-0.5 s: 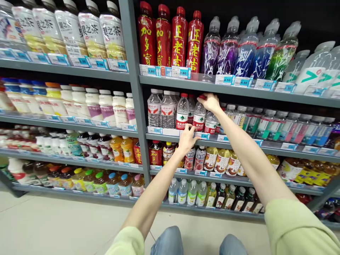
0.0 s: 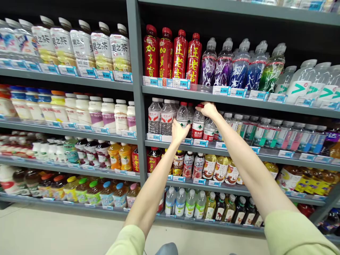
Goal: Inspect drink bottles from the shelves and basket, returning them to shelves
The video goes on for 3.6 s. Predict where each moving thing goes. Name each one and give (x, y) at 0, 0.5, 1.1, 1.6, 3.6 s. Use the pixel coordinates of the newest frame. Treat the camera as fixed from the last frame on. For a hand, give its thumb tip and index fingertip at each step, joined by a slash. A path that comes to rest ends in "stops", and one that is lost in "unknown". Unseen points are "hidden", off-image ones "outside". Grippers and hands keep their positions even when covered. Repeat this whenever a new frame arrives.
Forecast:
left hand: (189, 125)/(177, 119) (188, 125)/(182, 119) (192, 127)/(184, 120) (191, 128)/(182, 119) (189, 128)/(180, 119)
right hand: (196, 108)/(199, 106) (196, 108)/(199, 106) (196, 108)/(199, 106) (197, 108)/(199, 106) (199, 102)/(202, 101)

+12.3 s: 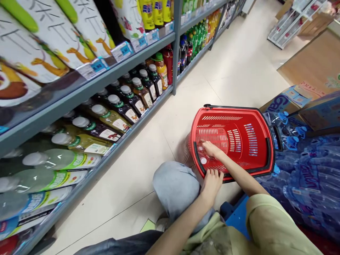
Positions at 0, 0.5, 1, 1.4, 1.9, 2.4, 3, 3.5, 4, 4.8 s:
clear soda bottle with yellow and blue label: (204, 144) (206, 142) (203, 151) (202, 152) (197, 176) outside (109, 229) (100, 244) (116, 245) (118, 235)
red shopping basket: (232, 143) (222, 147) (223, 153) (226, 155) (231, 171) (243, 213) stops
left hand: (218, 182)/(219, 173) (219, 195)/(221, 183) (224, 202)/(223, 186) (226, 191)/(224, 180) unknown

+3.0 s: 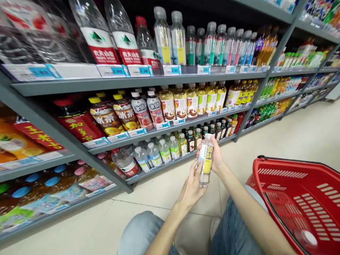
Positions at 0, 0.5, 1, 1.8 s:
clear soda bottle with yellow and blue label: (206, 159) (203, 161) (209, 163) (204, 169)
left hand: (206, 182)/(202, 161) (205, 182)/(196, 169) (198, 174)/(208, 173) (193, 172)/(211, 184)
right hand: (212, 135)/(202, 142) (211, 135)/(203, 140) (213, 140)/(206, 143) (201, 143)/(199, 148)

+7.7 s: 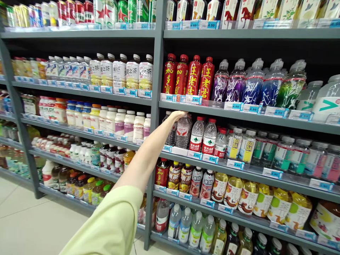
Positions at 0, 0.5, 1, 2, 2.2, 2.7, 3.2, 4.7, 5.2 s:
left hand: (194, 110)/(192, 116) (186, 115)/(187, 115) (231, 242)/(231, 233) outside outside outside unknown

